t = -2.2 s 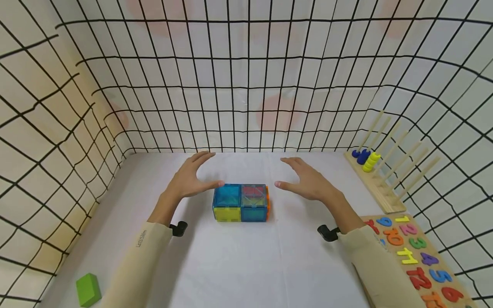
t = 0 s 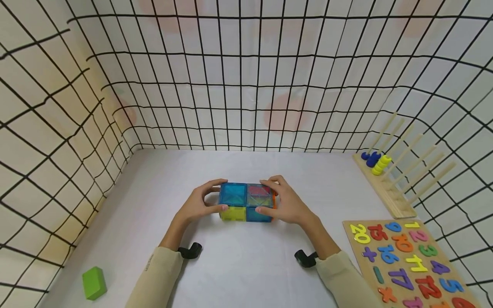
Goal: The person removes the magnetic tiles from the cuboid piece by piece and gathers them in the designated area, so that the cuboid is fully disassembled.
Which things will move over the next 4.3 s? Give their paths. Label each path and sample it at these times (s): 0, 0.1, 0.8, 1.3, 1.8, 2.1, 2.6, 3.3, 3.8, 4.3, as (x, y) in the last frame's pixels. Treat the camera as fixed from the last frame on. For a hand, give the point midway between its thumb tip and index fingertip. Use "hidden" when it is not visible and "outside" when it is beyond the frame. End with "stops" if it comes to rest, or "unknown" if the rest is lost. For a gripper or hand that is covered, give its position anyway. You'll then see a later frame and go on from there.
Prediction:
magnetic tile cuboid: (234, 200) (234, 200) (233, 200) (233, 200) (232, 200) (230, 199) (220, 198) stops
pale blue clear square tile: (260, 195) (260, 195) (259, 193) (258, 193) (264, 186) (268, 180) (274, 169) (267, 165) (260, 164) (256, 162)
left hand: (230, 193) (231, 193) (230, 192) (230, 192) (230, 193) (228, 193) (218, 192) stops
right hand: (262, 195) (261, 195) (260, 194) (261, 189) (271, 180) (276, 174) (282, 163) (276, 159) (269, 161) (265, 162)

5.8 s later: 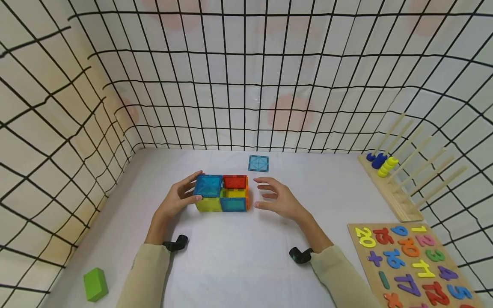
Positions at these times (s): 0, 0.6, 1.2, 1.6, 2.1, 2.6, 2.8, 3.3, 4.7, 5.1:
orange square tile: (248, 193) (248, 193) (247, 193) (251, 192) (250, 193) (255, 187) (263, 184) (282, 171) (284, 165) (285, 165)
right hand: (258, 191) (250, 192) (248, 193) (250, 193) (250, 193) (257, 188) (263, 185) (282, 172) (284, 166) (283, 165)

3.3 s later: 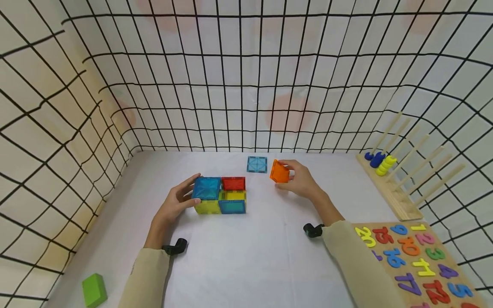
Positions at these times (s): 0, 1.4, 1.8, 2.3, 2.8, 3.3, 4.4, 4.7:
right hand: (280, 173) (282, 167) (281, 166) (270, 179) (254, 196) (245, 201) (230, 202) (231, 203)

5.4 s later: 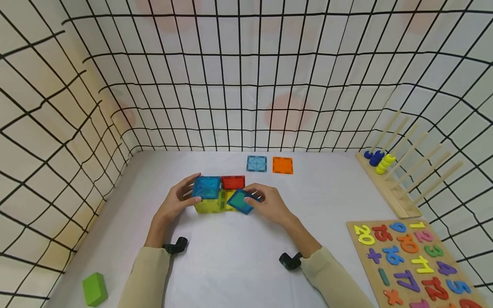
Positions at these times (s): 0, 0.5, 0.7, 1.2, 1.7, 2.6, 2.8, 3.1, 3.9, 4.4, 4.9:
blue square tile: (242, 201) (274, 176) (291, 165) (308, 161) (310, 166) stops
right hand: (248, 195) (284, 169) (301, 159) (318, 156) (320, 162) (322, 164) (320, 162) (305, 161) (254, 182) (246, 183) (238, 184)

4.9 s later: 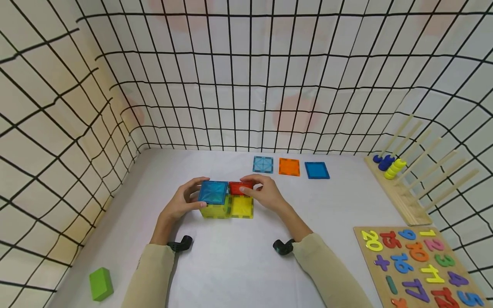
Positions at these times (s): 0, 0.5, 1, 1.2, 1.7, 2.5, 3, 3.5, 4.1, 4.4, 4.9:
red square tile: (241, 188) (242, 188) (244, 188) (244, 187) (259, 186) stops
right hand: (244, 184) (241, 184) (246, 184) (251, 183) (268, 177) (275, 179) (272, 182) (274, 184) (263, 193) (250, 201) (242, 204)

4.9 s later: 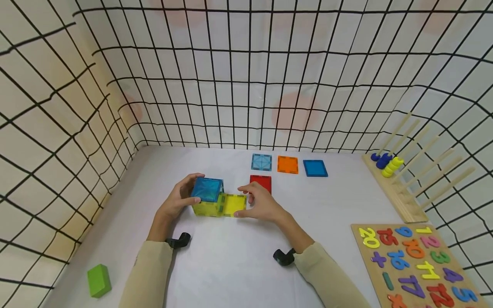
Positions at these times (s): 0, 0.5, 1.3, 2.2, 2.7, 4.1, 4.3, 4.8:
magnetic tile cuboid: (207, 196) (207, 196) (208, 196) (208, 197) (208, 197) (218, 196) stops
yellow square tile: (235, 205) (234, 205) (235, 208) (255, 204) (278, 193) (289, 187) (289, 187) (291, 184)
right hand: (239, 202) (235, 205) (234, 208) (254, 204) (277, 193) (288, 185) (284, 186) (266, 190)

